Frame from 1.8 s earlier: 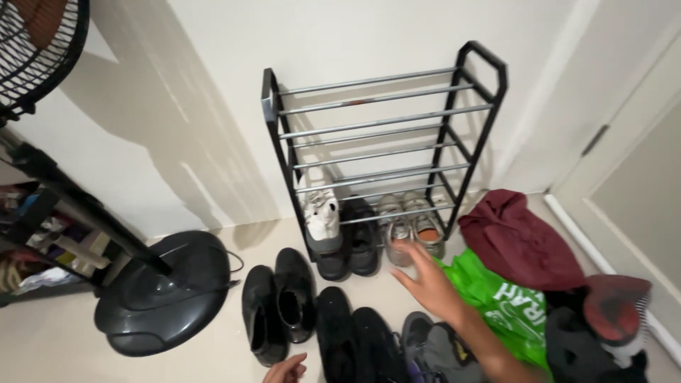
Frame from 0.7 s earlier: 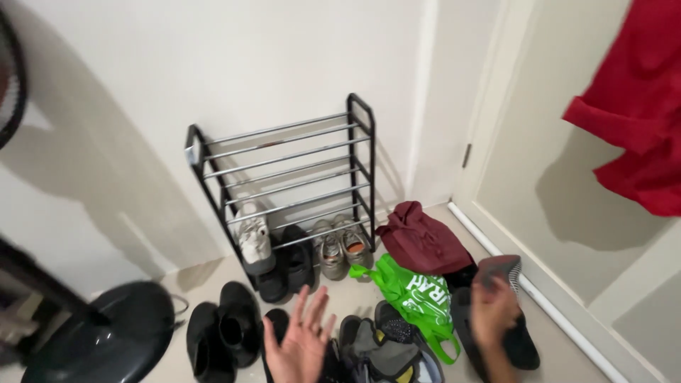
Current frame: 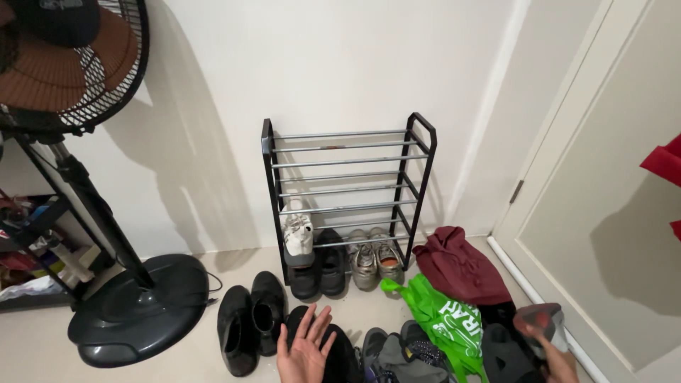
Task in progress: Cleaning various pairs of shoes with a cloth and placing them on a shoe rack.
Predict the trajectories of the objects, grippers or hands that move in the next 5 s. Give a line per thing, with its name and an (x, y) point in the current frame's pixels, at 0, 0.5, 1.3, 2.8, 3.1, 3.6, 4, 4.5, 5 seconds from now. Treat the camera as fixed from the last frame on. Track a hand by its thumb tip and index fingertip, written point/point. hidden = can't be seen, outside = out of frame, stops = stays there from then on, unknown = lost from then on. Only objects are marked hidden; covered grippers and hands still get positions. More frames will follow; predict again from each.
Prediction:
white sneaker with grey and red sole: (541, 327) (482, 284) (397, 295) (373, 302) (375, 302) (368, 309) (369, 308) (372, 300) (367, 298)
grey and yellow cleaning cloth: (409, 363) (409, 363) (409, 363) (409, 363) (409, 363) (413, 360) (424, 356) (425, 310) (389, 309)
left hand: (282, 325)/(314, 306) (362, 329)/(371, 324) (389, 339)/(366, 334) (336, 329)/(356, 325) (335, 328)/(357, 327) (330, 333)/(353, 331) (334, 332)/(354, 330) (344, 323)/(360, 319) (345, 325)/(355, 320)
right hand: (530, 350)/(536, 345) (452, 338)/(484, 309) outside/(395, 348) outside/(415, 380) outside/(417, 359) outside/(423, 348) (433, 362)/(435, 341) (437, 316)/(445, 295) (381, 321)/(385, 306)

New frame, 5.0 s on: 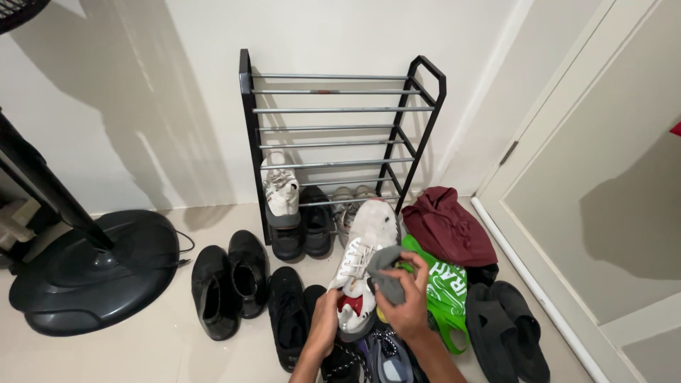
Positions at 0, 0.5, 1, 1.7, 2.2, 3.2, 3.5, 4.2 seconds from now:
white sneaker with grey and red sole: (364, 266) (363, 281) (362, 279) (358, 287) (359, 289) (357, 294) (361, 287) (363, 286)
grey and yellow cleaning cloth: (386, 277) (436, 228) (411, 252) (425, 236) (407, 241) (378, 268) (405, 255) (422, 248)
left hand: (334, 291)/(344, 284) (326, 297)/(342, 302) (329, 296)/(346, 304) (324, 304)/(339, 311) (325, 307)/(336, 311) (346, 311)/(316, 275) (354, 319)/(320, 283) (341, 314)/(309, 289)
right hand: (377, 289)/(383, 273) (429, 235)/(429, 214) (401, 260)/(394, 238) (416, 244)/(412, 221) (403, 250)/(392, 234) (368, 295)/(349, 272) (396, 258)/(386, 244) (409, 257)/(398, 234)

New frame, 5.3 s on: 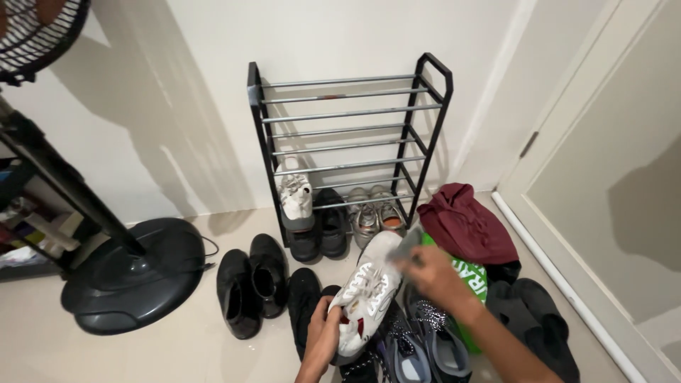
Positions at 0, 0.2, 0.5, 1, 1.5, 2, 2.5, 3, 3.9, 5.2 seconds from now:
white sneaker with grey and red sole: (367, 295) (363, 292) (367, 285) (371, 266) (378, 271) (379, 268) (381, 270) (371, 252) (386, 271) (376, 272)
grey and yellow cleaning cloth: (405, 250) (442, 237) (407, 266) (368, 347) (418, 292) (392, 323) (427, 257) (410, 295) (429, 281) (387, 251)
left hand: (337, 306)/(344, 304) (328, 306)/(338, 302) (335, 296)/(357, 295) (340, 280)/(366, 278) (346, 277)/(377, 280) (348, 279)/(376, 283) (350, 279)/(371, 278) (352, 276)/(356, 277) (352, 285)/(388, 291) (364, 270)/(356, 255)
right hand: (402, 276)/(391, 273) (438, 249)/(430, 227) (409, 269)/(401, 239) (378, 354)/(362, 330) (420, 294)/(414, 268) (395, 342)/(384, 328) (429, 258)/(426, 241) (405, 305)/(405, 279) (416, 288)/(419, 269) (386, 266)/(377, 239)

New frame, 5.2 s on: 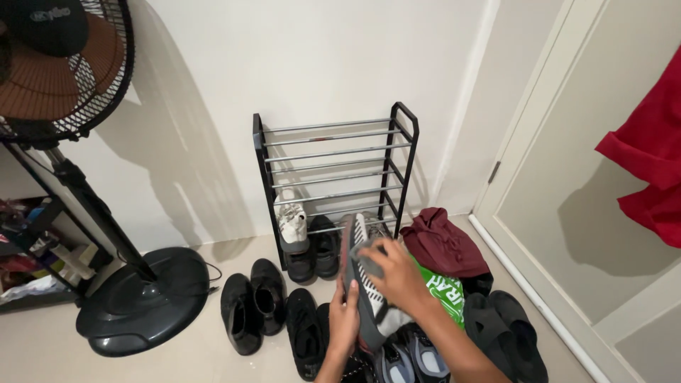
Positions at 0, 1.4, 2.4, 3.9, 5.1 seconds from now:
white sneaker with grey and red sole: (364, 285) (363, 290) (385, 305) (373, 312) (381, 309)
grey and yellow cleaning cloth: (370, 263) (372, 277) (391, 242) (400, 258) (413, 255)
left hand: (354, 283)/(347, 272) (352, 292)/(348, 281) (366, 309)/(361, 288) (351, 318)/(371, 316) (379, 331)/(357, 297)
right hand: (370, 275)/(362, 253) (371, 290)/(361, 268) (386, 240)/(380, 219) (406, 279)/(387, 266) (414, 261)/(408, 243)

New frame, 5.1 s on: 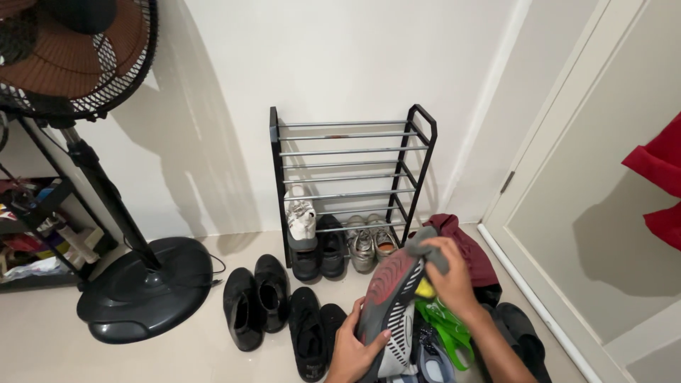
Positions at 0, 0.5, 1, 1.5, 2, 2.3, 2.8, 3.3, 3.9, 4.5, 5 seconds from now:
white sneaker with grey and red sole: (392, 311) (372, 305) (354, 295) (358, 294) (360, 293) (352, 294) (367, 294) (367, 265) (333, 216) stops
grey and yellow cleaning cloth: (428, 259) (427, 281) (390, 306) (392, 331) (421, 336) (392, 356) (404, 344) (394, 299) (348, 233) (345, 226) (363, 239)
left hand: (389, 333)/(367, 297) (354, 315)/(376, 307) (341, 292)/(366, 293) (344, 288)/(366, 289) (355, 292)/(369, 293) (352, 295)/(362, 292) (363, 296)/(368, 294) (338, 293)/(330, 288) (301, 340)/(302, 330) (296, 346)/(301, 337) (297, 349)/(303, 341)
right hand: (428, 264)/(423, 246) (431, 280)/(430, 264) (390, 311)/(383, 290) (391, 350)/(390, 322) (423, 346)/(420, 322) (395, 370)/(391, 349) (386, 349)/(387, 312) (377, 299)/(381, 273) (336, 230)/(343, 210) (333, 224)/(339, 206) (356, 236)/(365, 219)

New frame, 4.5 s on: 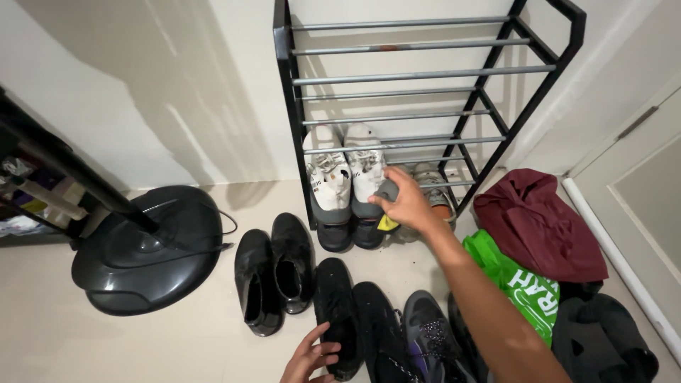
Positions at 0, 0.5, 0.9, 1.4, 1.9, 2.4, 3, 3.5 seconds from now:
grey and yellow cleaning cloth: (387, 202) (414, 226) (481, 354) (483, 365) (488, 369) stops
left hand: (318, 347)/(324, 328) (319, 348)/(327, 332) (396, 332)/(403, 343) outside/(453, 359) outside/(457, 368) outside/(452, 364) stops
right hand: (370, 199)/(378, 173) (404, 221)/(419, 197) (475, 353)/(485, 333) (476, 359)/(487, 347) (479, 362)/(491, 352) stops

